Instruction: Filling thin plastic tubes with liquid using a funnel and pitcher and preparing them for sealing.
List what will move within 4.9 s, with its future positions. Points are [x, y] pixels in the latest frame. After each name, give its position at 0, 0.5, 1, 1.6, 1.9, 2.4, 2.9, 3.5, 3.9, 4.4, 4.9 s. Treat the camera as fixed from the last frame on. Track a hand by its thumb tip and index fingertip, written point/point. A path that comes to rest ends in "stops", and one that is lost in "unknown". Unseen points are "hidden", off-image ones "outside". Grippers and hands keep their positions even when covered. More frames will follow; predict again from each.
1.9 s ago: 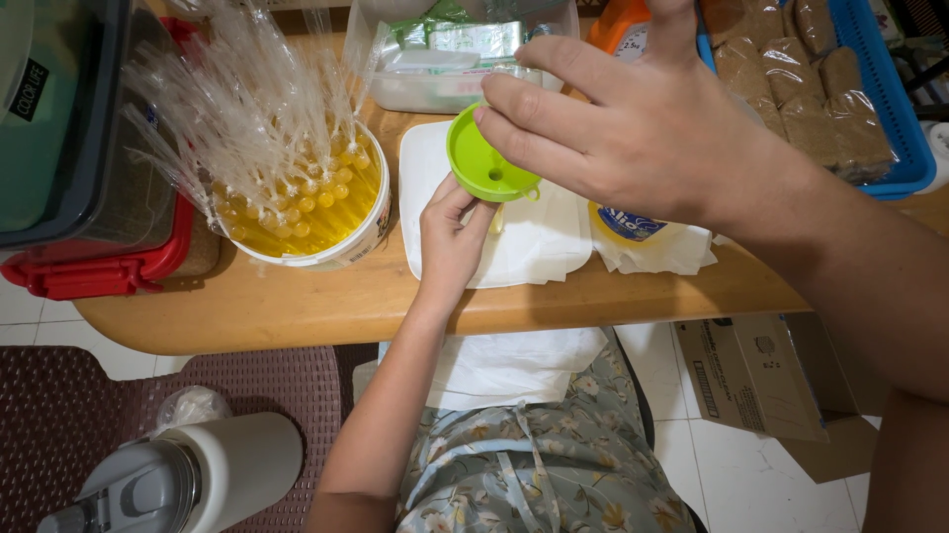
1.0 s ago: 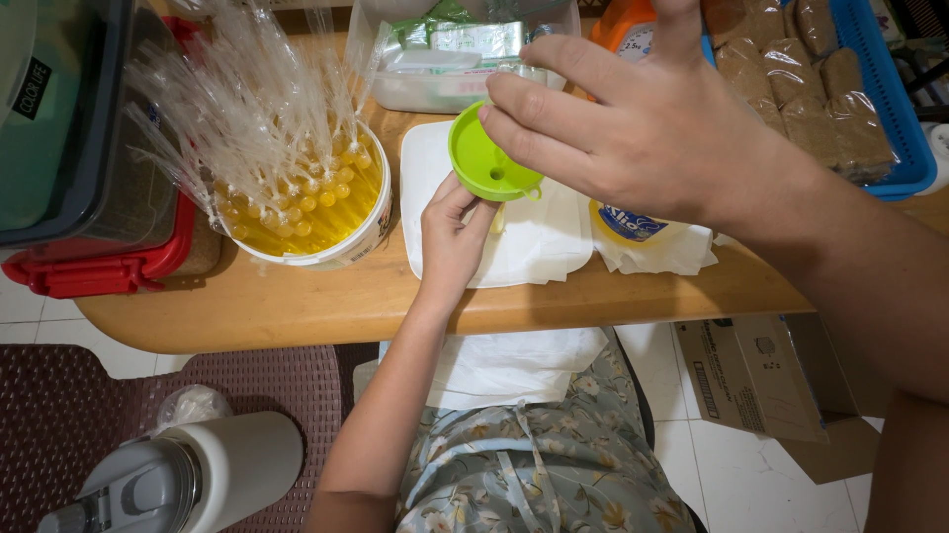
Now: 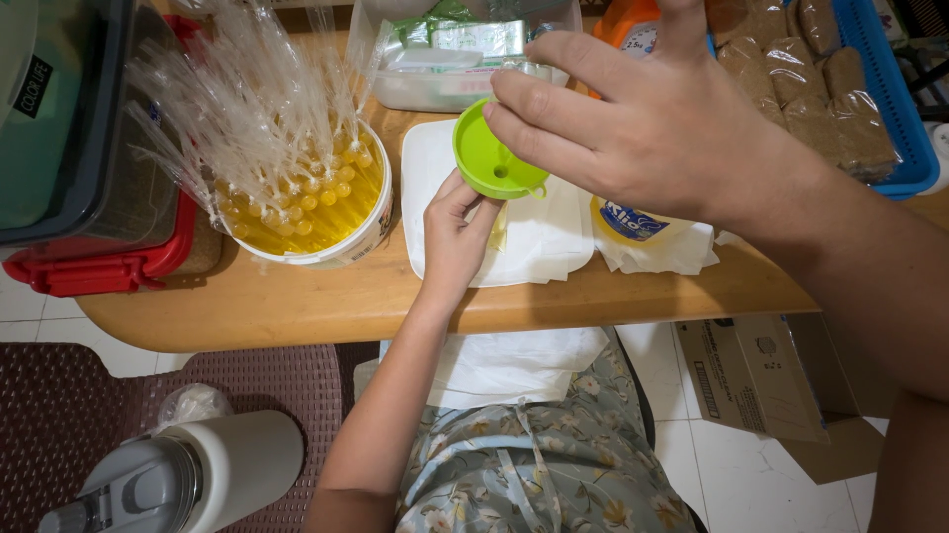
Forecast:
green plastic funnel: [498, 151] [497, 151] [497, 151] [497, 150] [497, 148] [499, 149] [490, 142] [468, 136] [482, 123] [527, 88] [515, 85]
small clear measuring glass: [523, 73] [524, 72] [523, 73] [527, 71] [534, 71] [546, 64] [569, 93] [527, 160] hidden hidden hidden
left hand: [504, 187]/[512, 180] [503, 186]/[511, 176] [503, 188]/[512, 180] [502, 189]/[510, 171] [500, 187]/[512, 177] [501, 188]/[509, 185] [494, 186]/[502, 180] [475, 180]/[482, 165] [484, 173]/[493, 152] [502, 166]/[517, 149] [497, 154]/[516, 169]
right hand: [520, 103]/[502, 107] [516, 100]/[501, 104] [517, 101]/[502, 106] [520, 99]/[510, 103] [525, 97]/[515, 99] [532, 89]/[511, 96] [569, 113]/[558, 57] [523, 169]/[522, 138] [528, 166]/[529, 127] [525, 153]/[556, 127] [579, 108]/[578, 85]

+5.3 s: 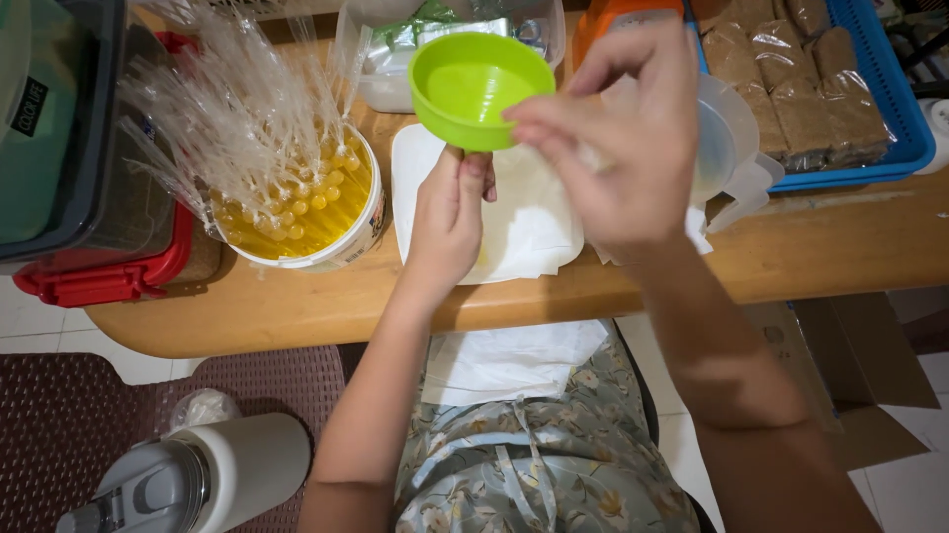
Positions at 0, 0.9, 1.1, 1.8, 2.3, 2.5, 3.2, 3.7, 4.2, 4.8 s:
green plastic funnel: [480, 93] [487, 84] [484, 86] [481, 86] [481, 79] [475, 74] [445, 105] [440, 136] [450, 135] [442, 165]
thin clear plastic tube: hidden hidden hidden [477, 235] [474, 235] [472, 235] [467, 231] [456, 220] [459, 208] [480, 218]
left hand: [473, 161]/[492, 172] [472, 162]/[487, 181] [472, 163]/[489, 187] [474, 168]/[488, 199] [470, 165]/[483, 191] [469, 166]/[486, 194] [460, 173]/[471, 203] [428, 164]/[460, 178] [438, 158]/[475, 158] [465, 178]/[439, 105]
right hand: [517, 115]/[512, 108] [539, 99]/[528, 98] [538, 100]/[521, 92] [552, 90]/[539, 85] [539, 79]/[533, 78] [548, 42]/[535, 39] [518, 115]/[480, 158] [450, 115]/[448, 117] [475, 125]/[456, 85] [477, 174]/[474, 175]

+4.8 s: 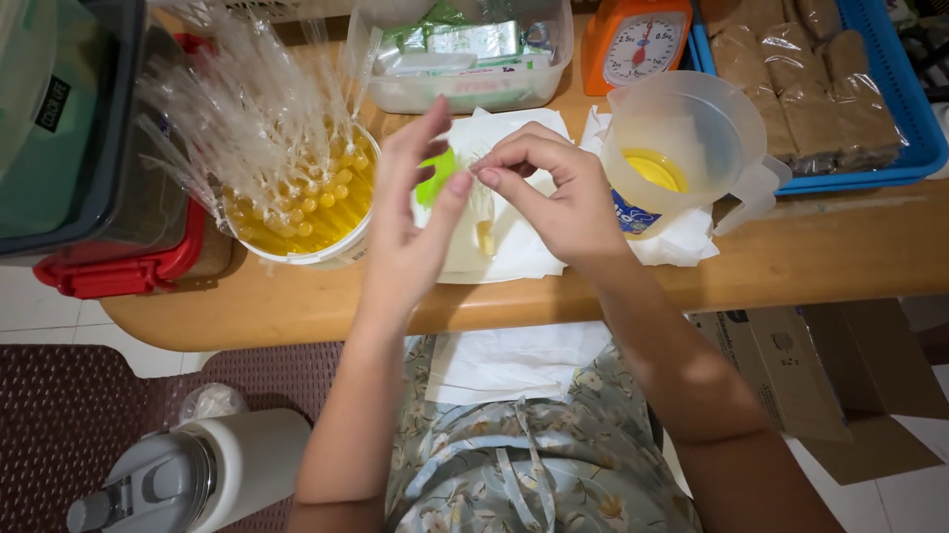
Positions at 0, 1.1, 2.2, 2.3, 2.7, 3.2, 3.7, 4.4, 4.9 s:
thin clear plastic tube: [483, 216] [498, 223] [510, 226] [497, 218] [501, 224] [503, 232] [497, 190] [508, 193] [505, 206]
left hand: [467, 176]/[444, 104] [497, 182]/[521, 172] [489, 175]/[514, 202] [486, 173]/[501, 203] [487, 177]/[513, 202] [499, 185]/[527, 196] [497, 184]/[524, 183] [497, 203]/[519, 218] [499, 185]/[518, 190]
right hand: [480, 173]/[477, 173] [501, 165]/[478, 152] [533, 130]/[503, 119] [547, 139]/[523, 95] [524, 169]/[507, 134] [506, 159]/[481, 162] [499, 170]/[477, 170] [516, 159]/[493, 165] [498, 162]/[480, 161]

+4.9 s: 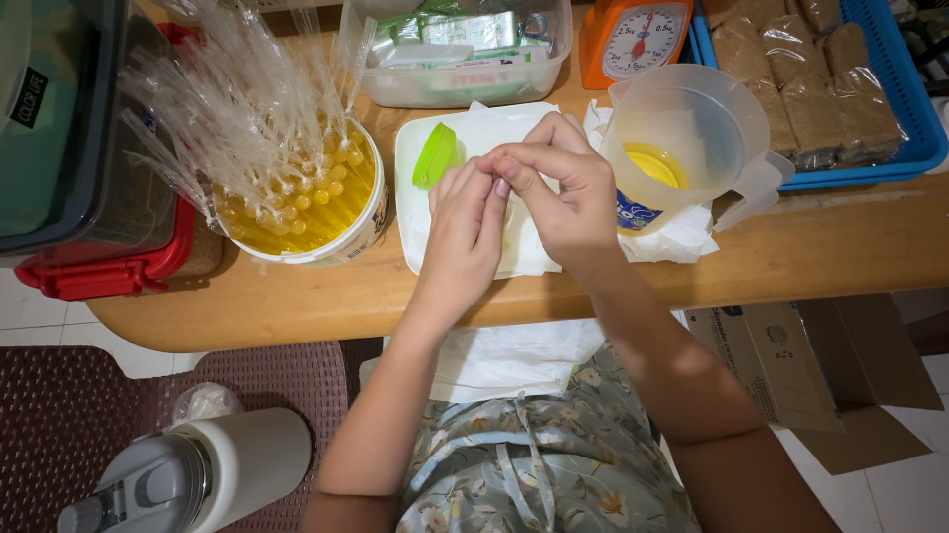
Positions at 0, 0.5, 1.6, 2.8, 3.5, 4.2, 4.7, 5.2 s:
thin clear plastic tube: [507, 204] [511, 190] [513, 194] [518, 190] [515, 197] [488, 210] stops
left hand: [501, 182]/[520, 188] [502, 193]/[522, 212] [511, 191]/[527, 209] [513, 194]/[531, 216] [509, 186]/[529, 204] [481, 169]/[488, 193] [473, 167]/[496, 194] [476, 171]/[500, 197]
right hand: [501, 159]/[482, 158] [512, 144]/[494, 152] [511, 151]/[492, 161] [515, 151]/[497, 158] [508, 152]/[490, 158] [587, 152]/[576, 86] [579, 178]/[557, 155] [566, 185]/[544, 164]

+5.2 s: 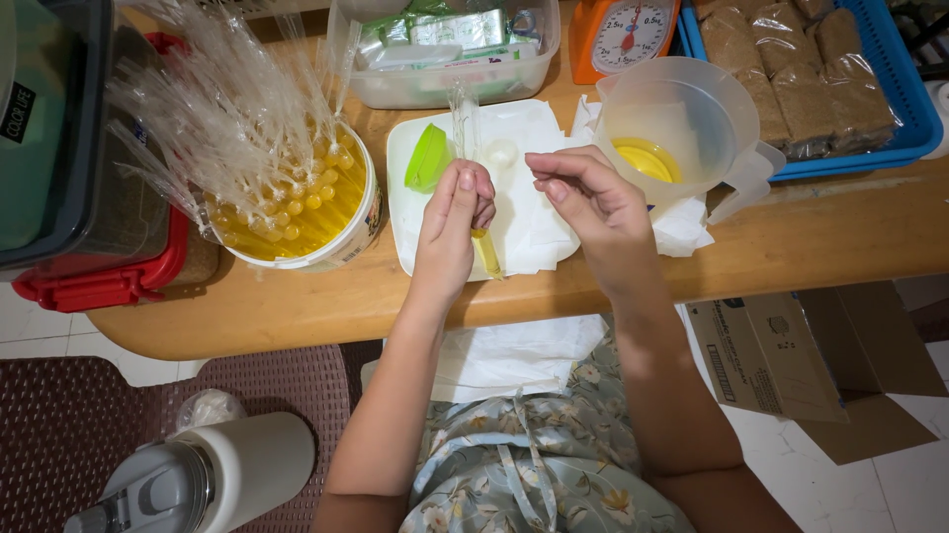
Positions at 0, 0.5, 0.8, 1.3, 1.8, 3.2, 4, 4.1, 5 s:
thin clear plastic tube: [476, 207] [479, 204] [489, 214] [483, 200] [495, 192] [496, 213] [505, 214] [499, 218] [511, 202]
left hand: [462, 172]/[488, 197] [469, 172]/[498, 197] [491, 186]/[515, 202] [483, 171]/[506, 154] [491, 198]/[511, 216] [506, 208]/[516, 198] [507, 225]/[516, 215] [501, 220]/[505, 186] [510, 216]/[533, 222]
right hand: [553, 183]/[530, 163] [516, 184]/[502, 149] [488, 151]/[473, 130] [476, 155]/[457, 155] [488, 154]/[476, 154] [493, 167]/[475, 172] [490, 171]/[475, 174] [484, 172]/[470, 173] [508, 148]/[494, 148]

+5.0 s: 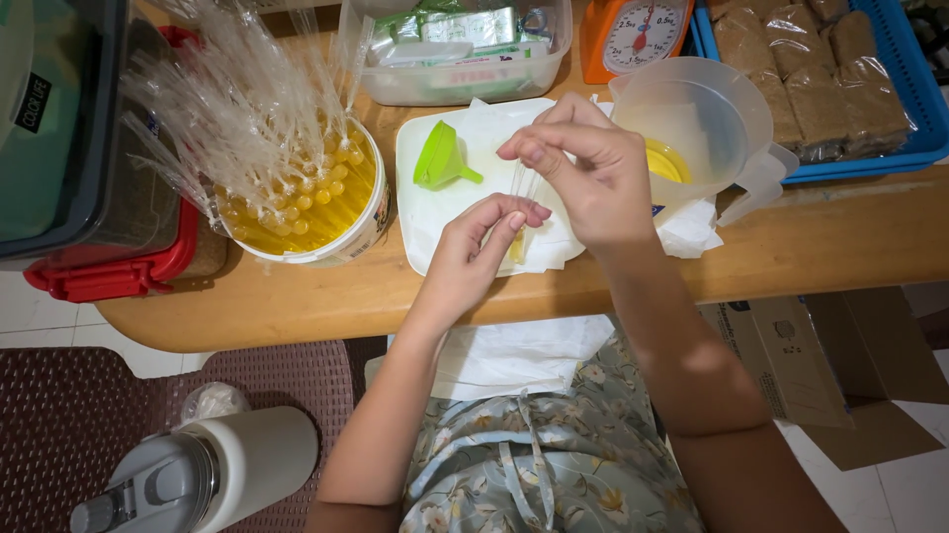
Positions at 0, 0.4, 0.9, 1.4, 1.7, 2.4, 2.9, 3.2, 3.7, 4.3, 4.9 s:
thin clear plastic tube: [520, 200] [488, 210] [478, 205] [487, 205] [495, 197] [491, 208] [509, 204] [502, 211] [506, 202] [505, 209] [512, 190]
left hand: [519, 213]/[541, 220] [493, 208]/[495, 220] [471, 189]/[487, 211] [481, 197]/[502, 217] [490, 199]/[516, 212] [490, 187]/[511, 192] [501, 211]/[524, 221] [493, 204]/[509, 186] [498, 194]/[514, 213] [500, 210]/[511, 187] [508, 191]/[525, 207]
right hand: [519, 145]/[505, 145] [563, 132]/[549, 25] [522, 178]/[504, 147] [499, 177]/[483, 145] [492, 148]/[480, 128] [491, 162]/[472, 161] [508, 159]/[495, 161] [497, 162]/[483, 162] [502, 156]/[486, 170] [499, 154]/[485, 159] [514, 148]/[496, 155]

